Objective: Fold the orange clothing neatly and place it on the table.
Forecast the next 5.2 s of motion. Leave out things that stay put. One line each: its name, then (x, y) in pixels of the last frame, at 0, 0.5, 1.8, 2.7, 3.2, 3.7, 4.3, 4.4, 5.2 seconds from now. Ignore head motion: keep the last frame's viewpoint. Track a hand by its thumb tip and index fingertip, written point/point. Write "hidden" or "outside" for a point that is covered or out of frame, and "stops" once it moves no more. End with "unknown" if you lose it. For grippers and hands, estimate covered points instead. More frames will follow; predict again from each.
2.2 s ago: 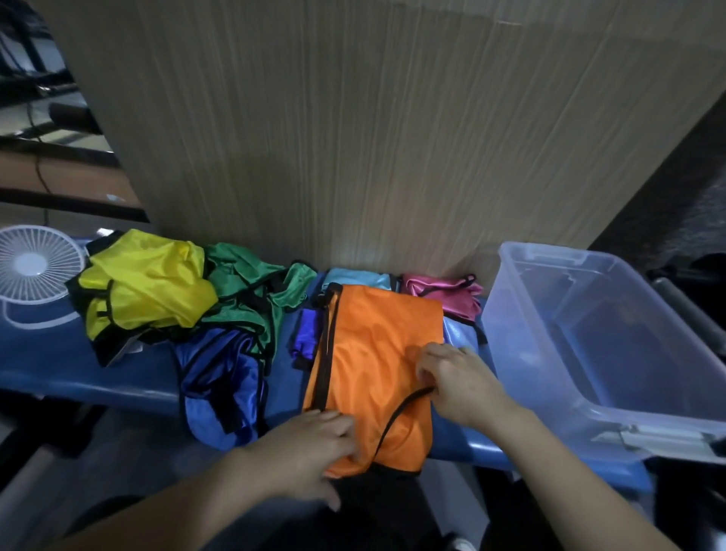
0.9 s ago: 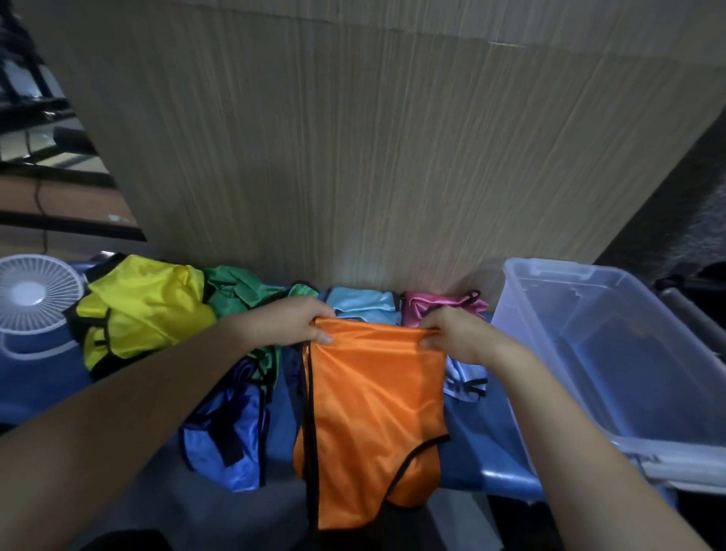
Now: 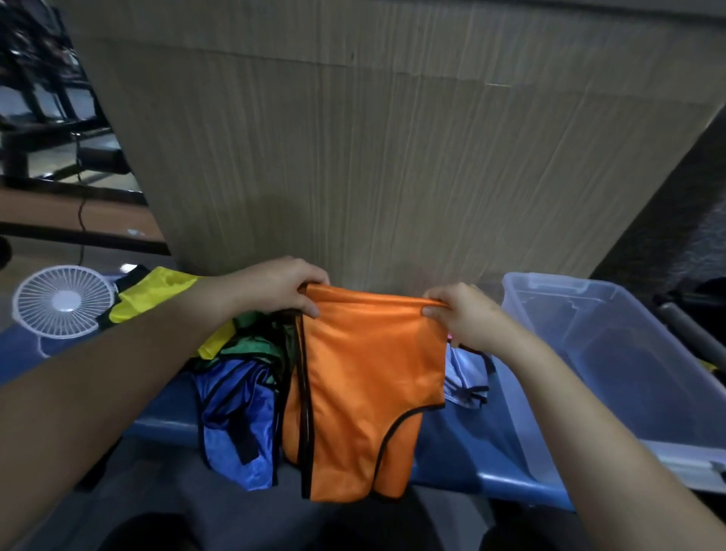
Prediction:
orange vest with black trim: (363, 386) (364, 345) (352, 396) (353, 399) (375, 436) (405, 466) (387, 441) (391, 442) (365, 468)
left hand: (321, 315)/(326, 300) (337, 273)/(346, 269) (316, 374)/(313, 369) (316, 369)/(312, 350) (326, 399)/(325, 377) (350, 444)/(347, 412) (338, 416)/(329, 395) (343, 422)/(333, 397) (377, 432)/(372, 416)
right hand: (426, 306)/(432, 319) (427, 286)/(425, 294) (390, 391)/(397, 379) (391, 380)/(401, 373) (419, 403)/(426, 396) (444, 419)/(447, 413) (421, 395)/(426, 383) (424, 394)/(425, 388) (388, 444)/(395, 420)

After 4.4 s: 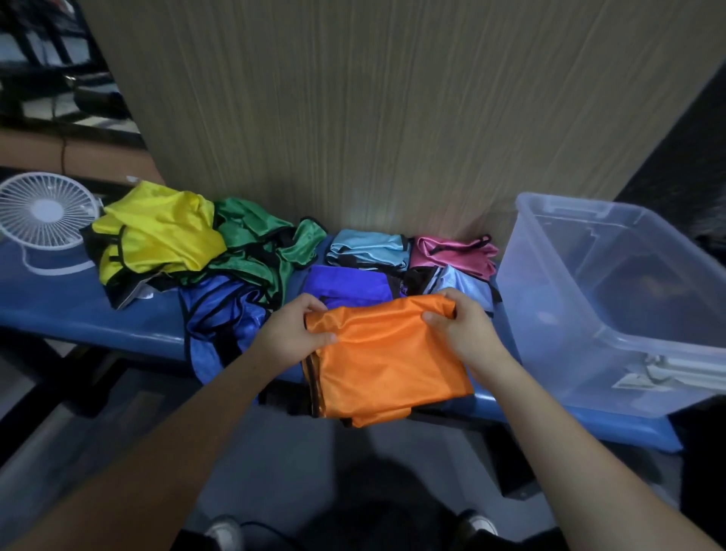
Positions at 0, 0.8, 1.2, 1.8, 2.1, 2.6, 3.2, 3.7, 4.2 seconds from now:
orange vest with black trim: (387, 359) (356, 377) (369, 345) (389, 332) (391, 333) (387, 343) (382, 351) (370, 351) (418, 352)
left hand: (337, 338)/(327, 314) (371, 343)/(367, 329) (364, 303)/(360, 290) (368, 305)/(367, 283) (347, 319)/(353, 297) (345, 316)/(352, 301) (350, 328)/(357, 329) (354, 360)/(358, 336) (413, 370)/(416, 339)
right hand: (424, 313)/(426, 306) (383, 354)/(392, 333) (397, 352)/(400, 321) (418, 320)/(422, 299) (421, 321)/(422, 296) (430, 337)/(427, 316) (452, 342)/(420, 340) (387, 389)/(375, 342) (448, 383)/(433, 347)

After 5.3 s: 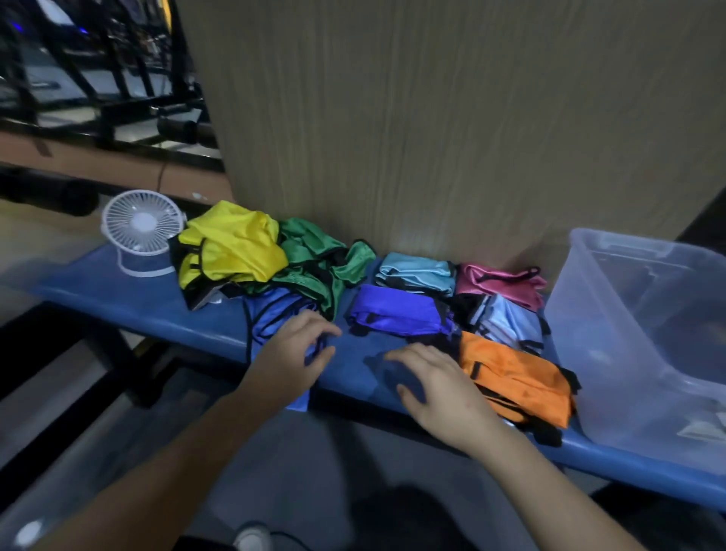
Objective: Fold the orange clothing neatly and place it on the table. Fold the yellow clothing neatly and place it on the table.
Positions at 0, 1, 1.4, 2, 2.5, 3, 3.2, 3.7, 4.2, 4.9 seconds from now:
yellow vest with black trim: (230, 244) (230, 244) (230, 244) (230, 244) (226, 246) (233, 261) (259, 288) (378, 412) (404, 400) (386, 398)
left hand: (331, 347)/(337, 334) (251, 364)/(268, 331) (270, 361)/(283, 349) (246, 305)/(255, 292) (233, 292)/(221, 260) (242, 291)/(202, 243) (236, 315)/(228, 261) (318, 396)/(307, 393) (399, 360)/(403, 360) (381, 328)/(387, 327)
right hand: (401, 389)/(385, 360) (321, 383)/(290, 349) (312, 363)/(300, 357) (300, 323)/(296, 310) (259, 270)/(264, 253) (278, 278)/(273, 276) (313, 300)/(309, 301) (470, 320)/(462, 317) (499, 370)/(497, 351) (418, 437)/(403, 379)

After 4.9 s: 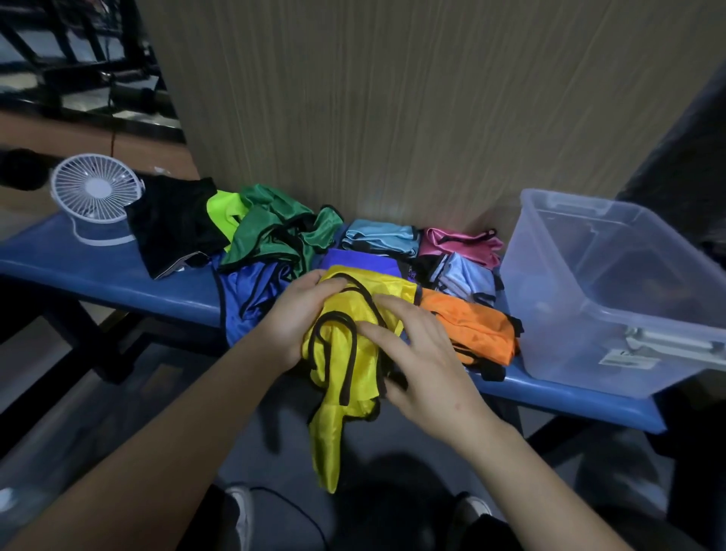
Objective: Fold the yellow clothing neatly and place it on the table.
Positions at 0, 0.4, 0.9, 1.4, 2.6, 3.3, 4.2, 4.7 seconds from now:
yellow vest with black trim: (349, 347) (357, 349) (354, 386) (346, 410) (360, 421) (370, 415) (353, 405) (338, 448)
left hand: (343, 280)/(349, 281) (356, 293)/(363, 291) (350, 315)/(362, 321) (339, 302)/(351, 307) (325, 442)/(307, 413) (285, 390)/(301, 374) (303, 320)/(309, 321) (333, 343)/(354, 338)
right hand: (377, 376)/(361, 322) (400, 325)/(389, 324) (398, 285)/(392, 294) (370, 290)/(368, 299) (423, 287)/(418, 290) (481, 281)/(475, 286) (409, 317)/(401, 318) (337, 390)/(309, 359)

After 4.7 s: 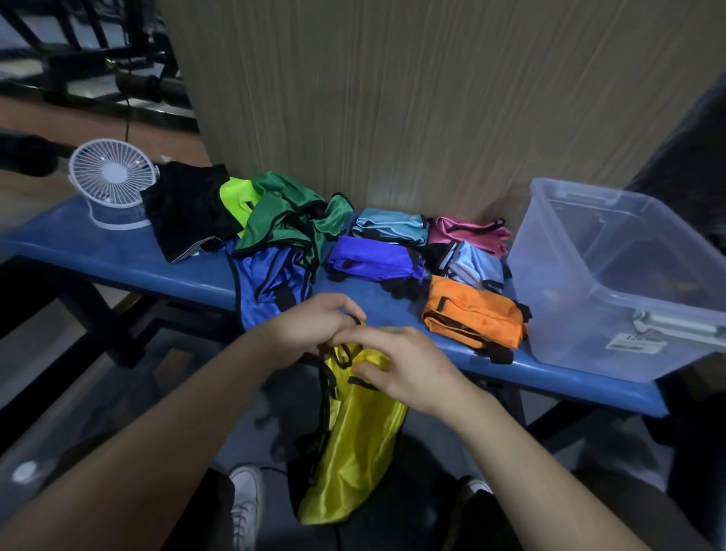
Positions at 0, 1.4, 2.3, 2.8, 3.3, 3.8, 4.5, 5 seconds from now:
yellow vest with black trim: (356, 420) (373, 391) (364, 405) (357, 416) (362, 405) (358, 412) (363, 407) (359, 403)
left hand: (348, 324)/(368, 320) (360, 314)/(365, 317) (367, 339)/(390, 314) (398, 381)/(395, 325) (337, 348)/(385, 330) (338, 346)/(378, 321) (343, 323)/(353, 323) (341, 308)/(362, 312)
right hand: (353, 368)/(327, 337) (398, 316)/(404, 308) (393, 339)/(387, 331) (401, 326)/(384, 313) (385, 347)/(393, 333) (378, 346)/(370, 325) (391, 327)/(386, 326) (394, 323)/(379, 320)

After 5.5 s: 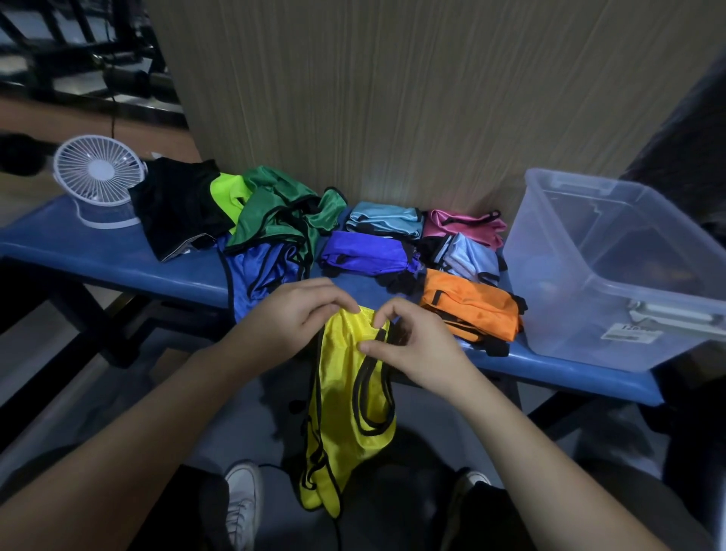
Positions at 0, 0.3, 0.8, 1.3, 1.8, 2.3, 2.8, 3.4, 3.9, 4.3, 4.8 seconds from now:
yellow vest with black trim: (347, 400) (352, 398) (357, 400) (353, 400) (334, 378) (339, 385) (335, 359) (348, 320) (367, 233) (379, 197) (382, 185)
left hand: (334, 305)/(355, 310) (342, 309)/(359, 304) (360, 325)/(365, 302) (370, 311)/(366, 312) (360, 290)/(362, 288) (348, 279)/(351, 280) (302, 230)/(304, 228) (300, 97)/(302, 98) outside (368, 1)/(367, 7) outside
right hand: (360, 345)/(377, 333) (378, 321)/(390, 321) (373, 320)/(374, 321) (376, 331)/(392, 326) (373, 383)/(370, 347) (371, 398)/(375, 382) (384, 355)/(401, 345) (412, 292)/(424, 284) (428, 176)/(442, 164) (429, 141)/(431, 141) (439, 133)/(440, 127)

